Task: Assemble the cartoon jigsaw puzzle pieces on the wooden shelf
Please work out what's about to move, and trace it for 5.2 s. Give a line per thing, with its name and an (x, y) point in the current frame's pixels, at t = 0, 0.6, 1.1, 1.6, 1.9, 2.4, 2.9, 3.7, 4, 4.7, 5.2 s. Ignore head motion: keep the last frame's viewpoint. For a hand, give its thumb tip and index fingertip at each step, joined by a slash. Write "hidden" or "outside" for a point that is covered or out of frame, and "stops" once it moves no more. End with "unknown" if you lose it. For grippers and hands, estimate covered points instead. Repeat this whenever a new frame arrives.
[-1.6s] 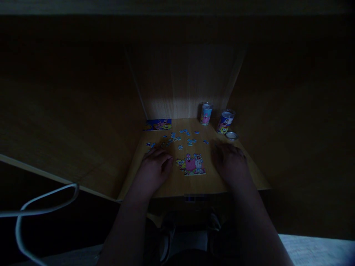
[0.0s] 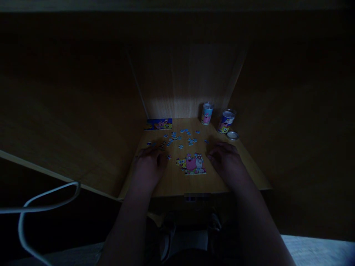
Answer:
light blue and yellow puzzle piece: hidden hidden hidden (187, 161) (182, 164) (178, 163) (178, 162) (172, 161) (172, 161) (175, 162) (176, 162)
left hand: (162, 156)/(164, 158) (156, 154)/(160, 153) (163, 154)/(167, 152) (184, 169)/(184, 158) (183, 168)/(184, 163) (176, 166)/(177, 164) (173, 162)/(177, 162) (169, 159)/(173, 160) (169, 160)/(174, 160) (172, 162)/(179, 161) (172, 163)/(180, 162)
right hand: (212, 156)/(210, 155) (210, 154)/(210, 152) (209, 156)/(210, 158) (188, 161)/(193, 162) (183, 164)/(189, 164) (201, 153)/(202, 157) (198, 156)/(197, 160) (195, 158)/(196, 162) stops

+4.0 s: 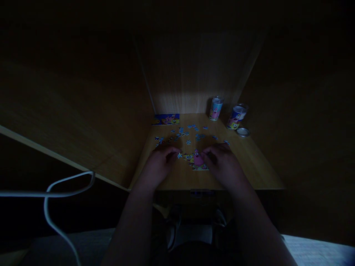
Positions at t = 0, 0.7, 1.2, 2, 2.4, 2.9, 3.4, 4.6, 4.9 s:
left hand: (177, 154)/(182, 155) (179, 157)/(187, 156) (180, 157)/(188, 157) (182, 158)/(185, 158) (182, 158)/(186, 158) (176, 153)/(182, 153) (160, 148)/(166, 146) (171, 151)/(173, 151) (166, 155)/(174, 146)
right hand: (202, 154)/(203, 159) (202, 154)/(202, 159) (201, 154)/(202, 159) (198, 159)/(199, 161) (197, 160)/(199, 161) (199, 159)/(199, 161) (210, 149)/(208, 151) (216, 146)/(214, 148) (217, 147)/(214, 148)

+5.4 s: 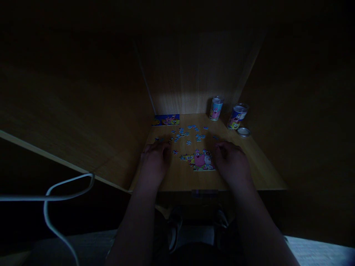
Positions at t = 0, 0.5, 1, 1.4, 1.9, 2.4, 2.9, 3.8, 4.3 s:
yellow puzzle piece: hidden hidden (183, 157) (187, 161) (189, 160) (189, 161) (188, 162) (189, 162) (185, 162)
left hand: (167, 151)/(171, 149) (173, 151)/(175, 146) (182, 158)/(182, 155) (188, 162)/(188, 162) (187, 160)/(190, 162) (186, 161)/(190, 163) (185, 162)/(191, 163) (183, 162)/(190, 167) (172, 158)/(180, 159)
right hand: (217, 147)/(214, 149) (216, 147)/(214, 148) (216, 147)/(213, 148) (216, 147)/(213, 148) (203, 156)/(200, 155) (198, 161)/(197, 162) (198, 161)/(197, 163) (197, 162)/(196, 163) (203, 155)/(199, 154)

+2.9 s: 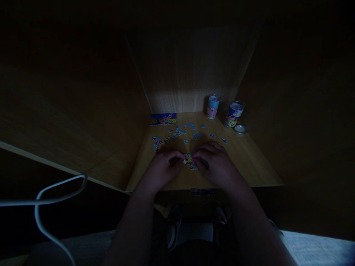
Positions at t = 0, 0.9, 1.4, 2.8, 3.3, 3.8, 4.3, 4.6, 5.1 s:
dark red puzzle piece: hidden hidden hidden hidden (156, 153) (156, 153) (165, 159) (169, 159) (174, 167)
left hand: (182, 161)/(187, 162) (180, 161)/(187, 165) (169, 157)/(177, 158) (162, 167)/(165, 161) (161, 172)/(161, 173) (161, 172)/(158, 160) (168, 178)/(169, 165) (170, 180)/(173, 166) (178, 185)/(179, 181)
right hand: (195, 160)/(193, 162) (194, 161)/(193, 162) (200, 154)/(196, 153) (247, 141)/(243, 140) (231, 147)/(228, 142) stops

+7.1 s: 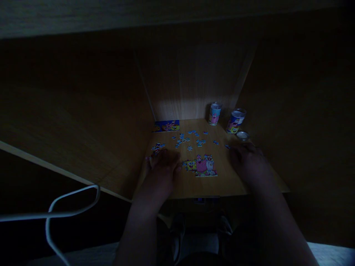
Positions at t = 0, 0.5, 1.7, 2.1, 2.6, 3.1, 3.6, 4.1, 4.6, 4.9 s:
multicolored puzzle edge piece: hidden hidden hidden hidden hidden (182, 177) (185, 178) (188, 179) (190, 178) (189, 177)
left hand: (176, 167)/(180, 157) (177, 163)/(179, 159) (188, 161)/(183, 148) (189, 156)/(185, 148) (182, 160)/(184, 159) (176, 182)/(183, 182) (180, 179)/(185, 182) (186, 183)/(186, 178) (187, 182)/(188, 182) (186, 179)/(187, 180)

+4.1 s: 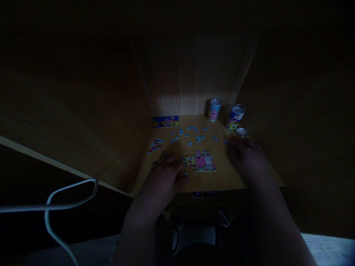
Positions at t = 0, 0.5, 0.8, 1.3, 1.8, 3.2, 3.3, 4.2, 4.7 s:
left hand: (184, 178)/(185, 172) (185, 177)/(186, 177) (185, 174)/(186, 175) (185, 174)/(186, 174) (185, 171)/(186, 171) (182, 167)/(185, 166) (175, 165)/(180, 167) (176, 167)/(177, 170) (177, 168)/(180, 169)

